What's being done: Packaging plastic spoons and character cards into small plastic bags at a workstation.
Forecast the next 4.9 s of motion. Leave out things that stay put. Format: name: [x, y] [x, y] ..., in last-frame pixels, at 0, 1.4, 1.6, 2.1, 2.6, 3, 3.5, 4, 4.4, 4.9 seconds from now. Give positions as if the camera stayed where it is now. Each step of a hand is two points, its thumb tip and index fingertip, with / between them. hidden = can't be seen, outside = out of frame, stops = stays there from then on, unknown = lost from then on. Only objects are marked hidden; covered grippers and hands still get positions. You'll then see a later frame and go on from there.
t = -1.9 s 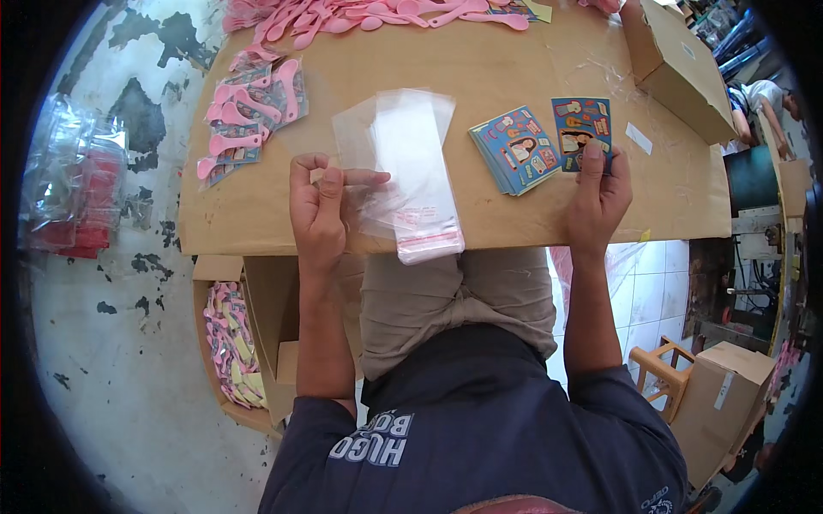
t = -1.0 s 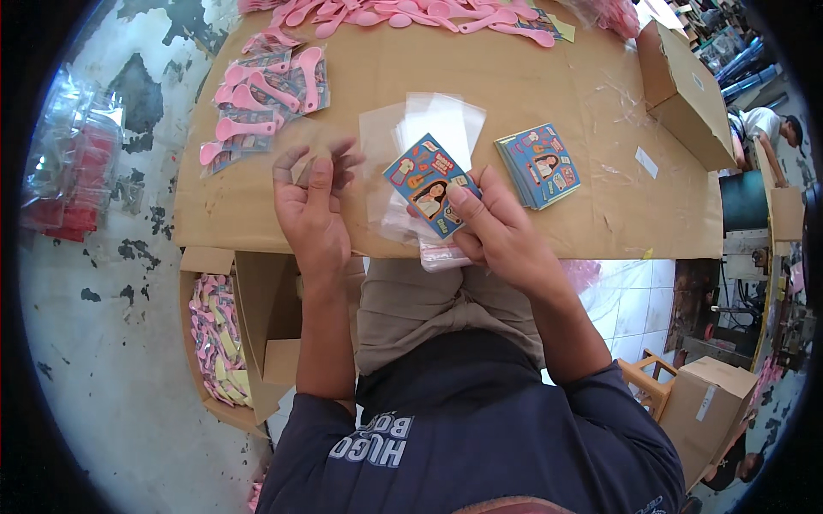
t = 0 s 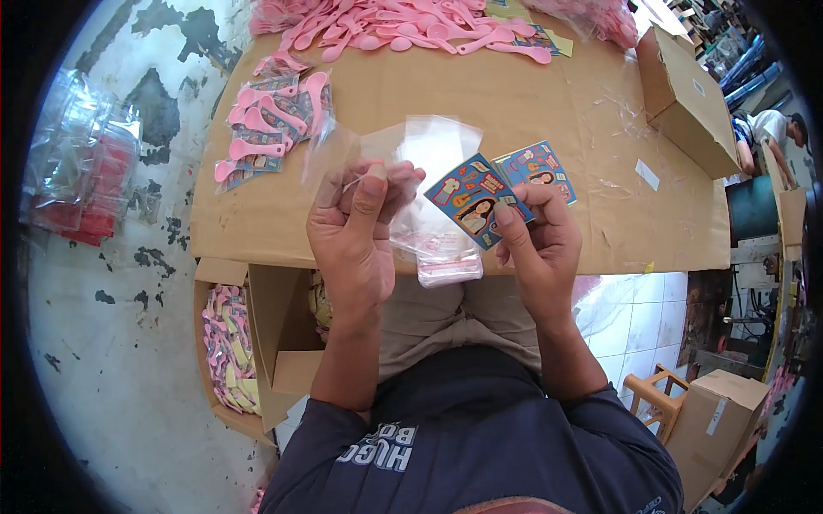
blue character card: [478, 199] [434, 192] [442, 207] [436, 203] [376, 196] [297, 207] [304, 208] stops
clear plastic bag: [354, 167] [411, 158] [451, 207] [454, 212] [393, 205] [308, 212] [312, 213] stops
pink plastic spoon: hidden hidden hidden hidden hidden hidden hidden [502, 104] [492, 104] [513, 131]
small bunch of pink spoons: hidden hidden hidden hidden hidden hidden [441, 38] [430, 79] [421, 88] [421, 88]
left hand: [370, 180]/[376, 164] [468, 193]/[436, 126] [427, 178]/[405, 114] [450, 196]/[457, 132] [353, 160]/[379, 134] [262, 183]/[282, 159] [276, 187]/[299, 165] stops
right hand: [504, 207]/[508, 195] [482, 204]/[471, 194] [482, 221]/[476, 213] [474, 225]/[495, 223] [494, 254]/[493, 240] [595, 104]/[595, 113] [470, 39]/[479, 19] [478, 59]/[475, 42] [491, 92]/[487, 85] [502, 107]/[482, 94]

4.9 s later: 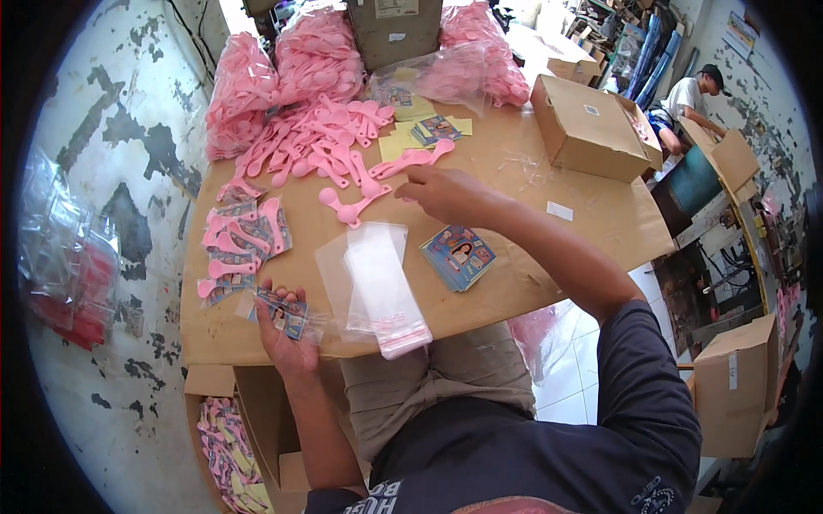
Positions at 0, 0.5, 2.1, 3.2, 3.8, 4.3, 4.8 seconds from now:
blue character card: [282, 312] [274, 311] [291, 310] [366, 301] [415, 305] [413, 326] [422, 326]
clear plastic bag: [288, 316] [281, 314] [299, 313] [380, 314] [413, 297] [413, 314] [423, 312]
pink plastic spoon: [427, 220] [449, 250] [393, 317] [360, 292] [420, 279] [420, 293] [429, 307]
left hand: [254, 298]/[268, 278] [251, 296]/[263, 275] [248, 306]/[264, 272] [340, 276]/[367, 250] [380, 289]/[389, 257] [409, 297]/[393, 262] [425, 307]/[405, 261]
right hand: [419, 201]/[402, 194] [489, 241]/[491, 232] [438, 309]/[441, 304] [429, 312]/[419, 289] [421, 299]/[429, 238] [428, 267]/[427, 240] [430, 259]/[427, 246]

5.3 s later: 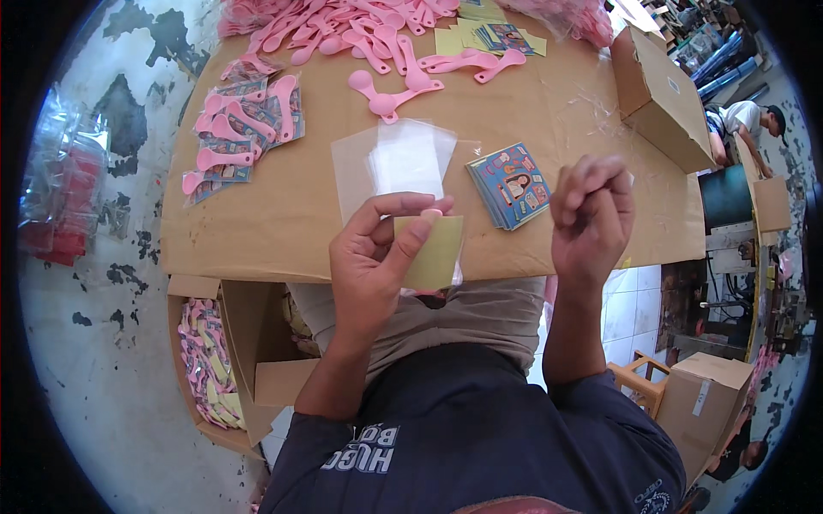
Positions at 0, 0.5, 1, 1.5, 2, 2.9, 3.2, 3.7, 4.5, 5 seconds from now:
blue character card: [430, 252] [440, 238] [451, 252] [444, 253] [443, 213] [265, 174] stops
clear plastic bag: [432, 238] [440, 233] [450, 248] [443, 249] [443, 211] [262, 175] stops
pink plastic spoon: [432, 215] [439, 205] [449, 212] [439, 210] [446, 182] [260, 173] stops
blue character card: [513, 182] [513, 182] [513, 182] [513, 182] [513, 182] [521, 182] [530, 176] [509, 175] [457, 223] [458, 210]
clear plastic bag: hidden hidden hidden hidden hidden [360, 190] [323, 168] [313, 180] [332, 193] [351, 194]
left hand: [428, 216]/[430, 197] [430, 215]/[434, 192] [417, 223]/[423, 214] [417, 220]/[397, 190] [437, 236]/[438, 198] [368, 199]/[345, 200] [333, 186]/[323, 192] [319, 199]/[309, 175] [361, 193]/[363, 172] [358, 195]/[364, 170]
right hand: [594, 176]/[587, 185] [478, 210]/[470, 199] [498, 216]/[489, 219] [477, 223]/[491, 184] [479, 224]/[495, 189] [531, 178]/[549, 175] [551, 170]/[557, 170] [529, 189]/[530, 173] [475, 229]/[474, 215] [477, 220]/[477, 207]

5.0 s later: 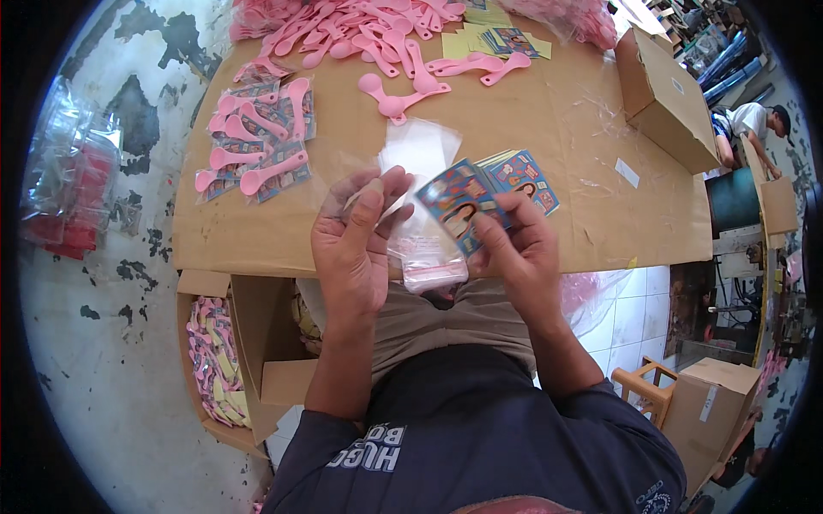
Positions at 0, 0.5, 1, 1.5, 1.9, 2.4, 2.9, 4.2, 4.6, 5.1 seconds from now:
blue character card: [463, 206] [444, 226] [415, 197] [408, 207] [420, 200] [395, 191] [293, 212] [300, 214] [305, 226] [275, 208]
clear plastic bag: [360, 190] [371, 167] [383, 178] [425, 204] [438, 212] [406, 208] [322, 219] [329, 225] [325, 233] [294, 204]
pink plastic spoon: [507, 68] [507, 68] [507, 68] [507, 68] [507, 68] [507, 68] [507, 68] [507, 75] [528, 90] [452, 223]
left hand: [367, 192]/[373, 168] [405, 198]/[411, 177] [442, 208]/[443, 183] [414, 184]/[390, 118] [433, 189]/[428, 127] [399, 166]/[419, 135] [282, 185]/[303, 160] [318, 201]/[338, 180] [304, 205]/[324, 181] [246, 195]/[264, 150]
right hand: [482, 217]/[483, 205] [458, 231]/[455, 217] [463, 209]/[468, 199] [459, 217]/[455, 206] [456, 221]/[475, 210] [468, 237]/[463, 221] [533, 156]/[529, 139] [522, 93]/[529, 81] [539, 121]/[543, 113] [486, 249]/[477, 227]

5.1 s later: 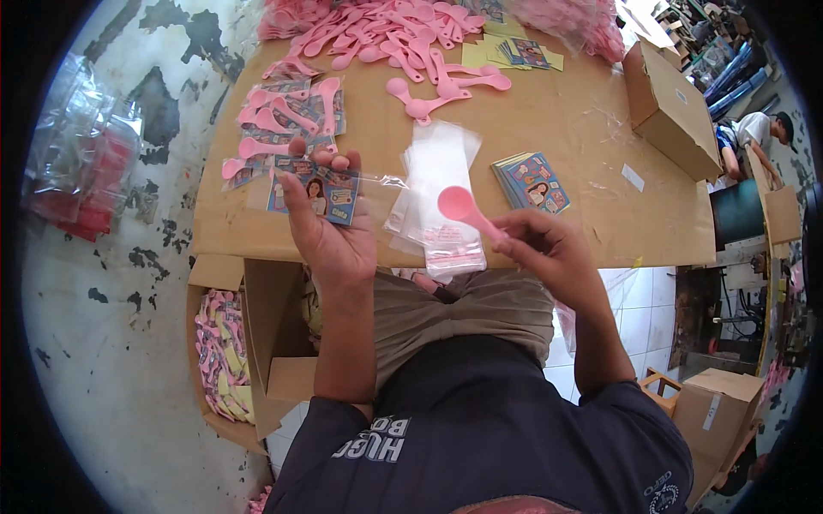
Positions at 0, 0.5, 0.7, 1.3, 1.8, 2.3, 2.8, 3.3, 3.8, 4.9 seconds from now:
blue character card: [315, 189] [425, 204] [438, 206] [436, 221] [465, 229] [475, 250] [476, 260] [433, 249] [463, 231] [472, 244]
clear plastic bag: [328, 190] [449, 218] [457, 217] [451, 240] [471, 208] [491, 225] [481, 241] [439, 226] [473, 208] [474, 236]
pink plastic spoon: [473, 216] [438, 212] [436, 197] [436, 206] [474, 192] [460, 201] [448, 210] [436, 218] [465, 202] [472, 209]
left hand: [283, 178]/[302, 139] [398, 177]/[428, 150] [429, 181]/[457, 156] [426, 177]/[468, 159] [466, 206]/[458, 164] [483, 228]/[469, 168] [485, 249]/[476, 180] [437, 226]/[433, 191] [459, 204]/[462, 187] [455, 228]/[441, 191]
right hand: [503, 241]/[495, 222] [488, 244]/[491, 214] [478, 236]/[497, 205] [481, 227]/[462, 204] [484, 222]/[495, 174] [510, 183]/[515, 160] [506, 182]/[505, 166] [671, 197]/[673, 179] [595, 184]/[586, 167] [502, 221]/[504, 204]

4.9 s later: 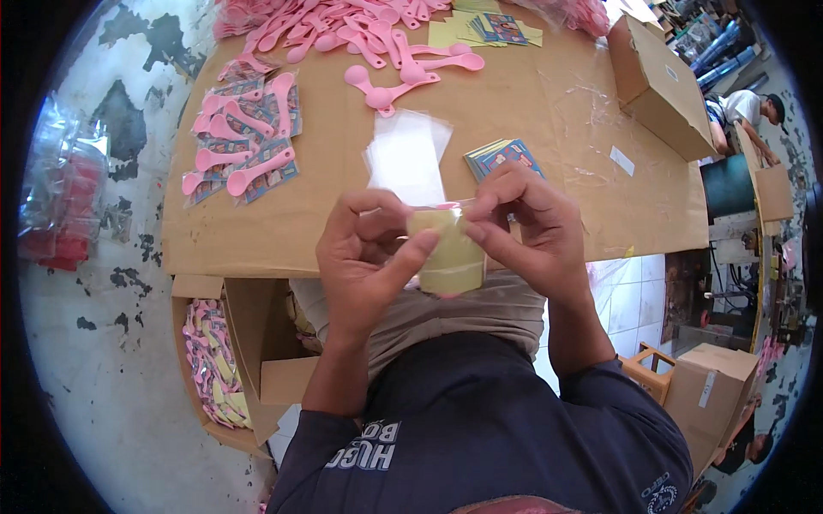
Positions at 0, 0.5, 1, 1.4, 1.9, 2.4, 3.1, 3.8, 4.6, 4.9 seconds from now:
blue character card: [446, 251] [291, 169] [265, 179] [265, 179] [237, 259] hidden hidden hidden hidden hidden
clear plastic bag: [446, 247] [289, 164] [248, 187] [248, 187] [223, 267] hidden hidden hidden hidden hidden
pink plastic spoon: [446, 207] [302, 162] [280, 168] [269, 171] [244, 245] hidden hidden hidden hidden hidden
pile of bagged spoons and cards: [243, 126] [243, 126] [243, 126] [250, 129] [226, 192] [188, 252] [172, 264] hidden hidden hidden
blue character card: [509, 163] [509, 163] [509, 163] [509, 163] [509, 163] [509, 163] [509, 163] [509, 163] [527, 172] [544, 164]
clear plastic bag: hidden hidden hidden hidden hidden hidden hidden hidden [367, 173] [330, 155]
left hand: [425, 235]/[406, 195] [294, 185]/[285, 141] [309, 112]/[271, 61] [301, 90]/[274, 62] [268, 154]/[247, 124] [212, 266]/[190, 224] [177, 298]/[171, 290] [180, 268]/[171, 257] [365, 182]/[353, 190] [341, 168]/[343, 170]
right hand: [479, 224]/[480, 206] [480, 218]/[497, 181] [502, 216]/[507, 200] [489, 227]/[492, 218] [490, 223]/[492, 219] [491, 215]/[495, 212] [492, 209]/[493, 203] [528, 190]/[528, 180] [532, 170]/[539, 159] [555, 159]/[551, 158]

